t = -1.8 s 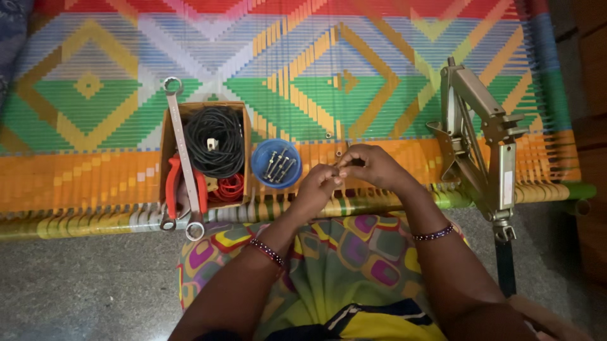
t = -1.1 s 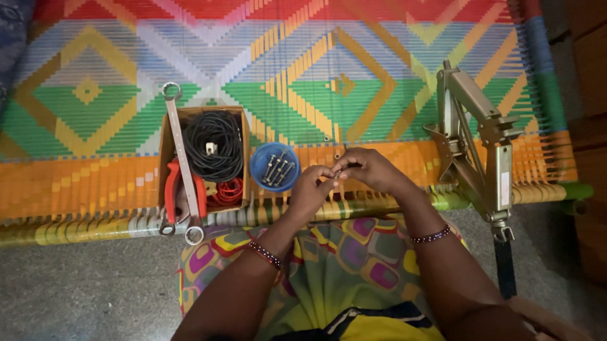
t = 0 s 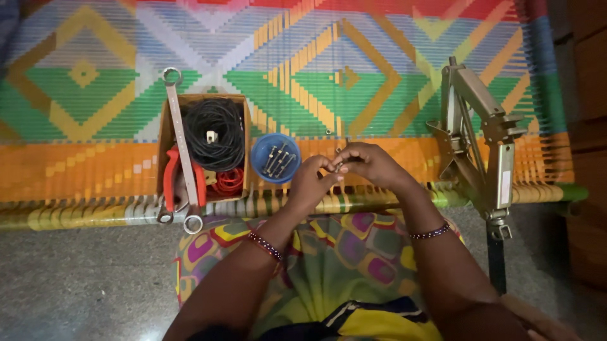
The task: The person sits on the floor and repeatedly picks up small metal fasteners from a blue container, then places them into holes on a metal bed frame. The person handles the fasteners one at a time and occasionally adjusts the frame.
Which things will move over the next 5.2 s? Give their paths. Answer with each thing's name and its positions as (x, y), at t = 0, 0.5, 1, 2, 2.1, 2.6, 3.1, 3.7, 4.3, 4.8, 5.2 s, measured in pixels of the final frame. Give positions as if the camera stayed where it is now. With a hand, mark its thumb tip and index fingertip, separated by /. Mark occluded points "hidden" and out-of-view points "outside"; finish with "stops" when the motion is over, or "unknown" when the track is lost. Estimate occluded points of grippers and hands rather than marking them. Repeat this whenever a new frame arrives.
silver bolt with nut: (337, 169) (337, 168) (334, 170) (330, 164) (331, 164) (333, 167) (336, 173) (343, 178) (339, 182) (357, 201) (354, 221)
left hand: (340, 177)/(328, 171) (340, 177)/(331, 170) (336, 173)/(335, 170) (329, 166)/(335, 168) (330, 166)/(335, 168) (333, 164)/(338, 168) (336, 167)/(339, 169) (328, 167)/(331, 159) (336, 169)/(326, 174) (348, 205)/(354, 200) (343, 215)/(341, 213)
right hand: (343, 168)/(337, 162) (344, 168)/(338, 163) (338, 165)/(337, 161) (359, 149)/(348, 160) (360, 149)/(346, 150) (364, 153)/(354, 153) (367, 167)/(353, 166) (347, 172)/(340, 172) (343, 179)/(343, 173) (367, 187)/(362, 190) (383, 191)/(379, 188)

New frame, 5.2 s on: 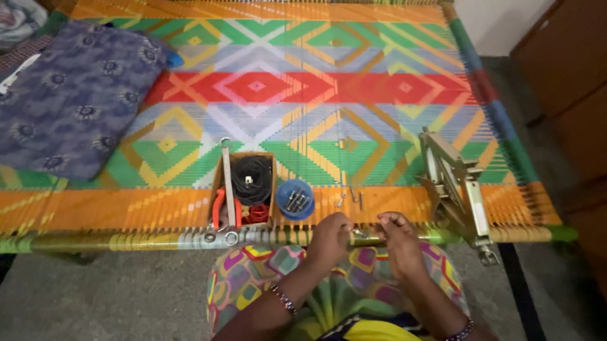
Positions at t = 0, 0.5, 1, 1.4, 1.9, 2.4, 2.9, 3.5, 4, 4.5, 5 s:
silver bolt with nut: (358, 231) (348, 236) (347, 239) (348, 240) (345, 242) (346, 239) (342, 239) (340, 235) (339, 235) (341, 236) (345, 239)
left hand: (349, 225)/(348, 225) (344, 233)/(342, 232) (341, 239)/(340, 236) (340, 237)/(339, 235) (336, 238)/(337, 235) (335, 233)/(335, 230) (333, 235)/(334, 231) (333, 231)/(330, 230) (330, 231)/(327, 229) (334, 235)/(333, 232) (341, 232)/(334, 236)
right hand: (384, 217)/(381, 216) (354, 233)/(350, 235) (361, 231)/(359, 232) (360, 232)/(351, 232) (374, 223)/(364, 226) (367, 226)/(355, 227) (368, 224)/(356, 224) (373, 219)/(360, 223) (365, 223)/(352, 223) (347, 237)/(343, 236) (345, 244)/(349, 240)

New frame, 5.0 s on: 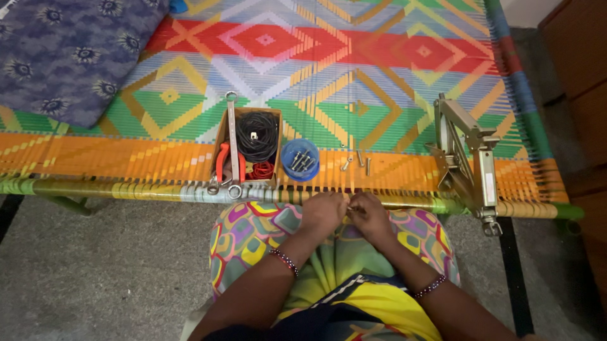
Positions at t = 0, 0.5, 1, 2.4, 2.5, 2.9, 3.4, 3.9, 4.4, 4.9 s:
left hand: (346, 201)/(339, 205) (346, 201)/(340, 205) (354, 210)/(346, 204) (350, 211)/(348, 207) (349, 212)/(348, 206) (343, 207)/(345, 199) (342, 207)/(346, 197) (342, 211)/(344, 196) (338, 202)/(341, 195) (342, 212)/(347, 200)
right hand: (349, 213)/(353, 208) (348, 210)/(353, 206) (301, 254)/(296, 244) (254, 286)/(266, 272) (254, 296)/(263, 279) (254, 295)/(254, 283) (252, 300)/(251, 281) (252, 299)/(245, 282) (255, 301)/(268, 282) (253, 291)/(256, 280)

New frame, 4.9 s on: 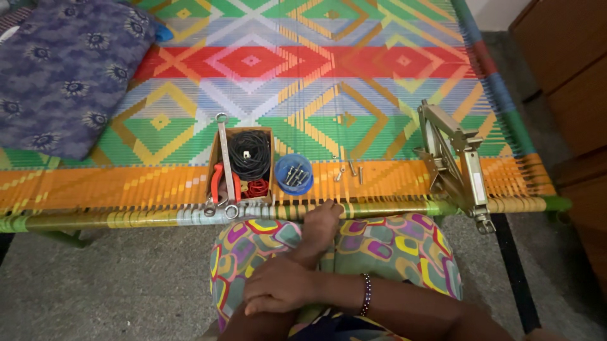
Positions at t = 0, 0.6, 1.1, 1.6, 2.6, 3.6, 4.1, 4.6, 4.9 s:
left hand: (336, 225)/(339, 214) (337, 224)/(340, 215) (338, 220)/(340, 215) (337, 221)/(340, 214) (298, 180)/(298, 169) (333, 203)/(341, 196) (355, 239)/(354, 243) (345, 246)/(345, 243) (347, 226)/(350, 225)
right hand: (250, 315)/(254, 303) (252, 323)/(248, 306) (253, 319)/(265, 299) (261, 318)/(265, 302) (368, 189)/(368, 187) (348, 193)/(342, 184) (347, 180)/(343, 175) (341, 183)/(337, 176) (343, 184)/(337, 177)

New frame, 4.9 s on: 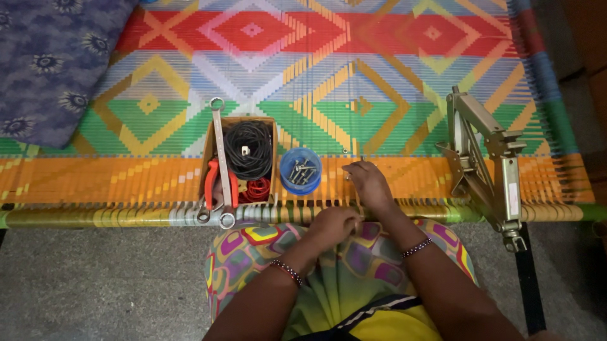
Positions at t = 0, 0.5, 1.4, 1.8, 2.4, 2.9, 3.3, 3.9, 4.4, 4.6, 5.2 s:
silver bolt: (347, 177) (347, 177) (350, 179) (351, 180) (352, 188) (349, 198) (348, 198) (348, 199) (364, 207) (360, 199) (352, 189)
left hand: (354, 222)/(358, 221) (348, 208)/(352, 203) (344, 203)/(347, 197) (346, 193)/(341, 178) (350, 192)/(353, 199) (346, 195)/(352, 203) (345, 195)/(351, 204) (345, 196)/(349, 205) (357, 210)/(356, 209) (354, 204)/(352, 208) (346, 191)/(348, 199)
right hand: (352, 175)/(346, 167) (350, 176)/(345, 167) (350, 180)/(346, 172) (354, 181)/(350, 170) (360, 186)/(353, 178) (359, 188)/(352, 184) (357, 190)/(351, 187) (358, 191)/(352, 189) (354, 190)/(356, 189) (357, 192)/(354, 182) (358, 191)/(351, 181)

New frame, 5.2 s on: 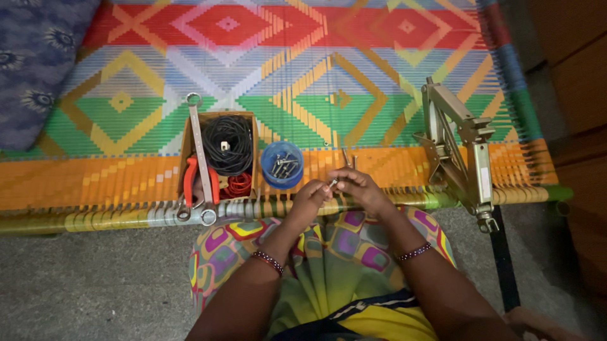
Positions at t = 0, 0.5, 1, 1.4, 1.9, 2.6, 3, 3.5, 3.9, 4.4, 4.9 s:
left hand: (327, 186)/(330, 194) (337, 197)/(329, 191) (333, 197)/(326, 191) (331, 194)/(325, 191) stops

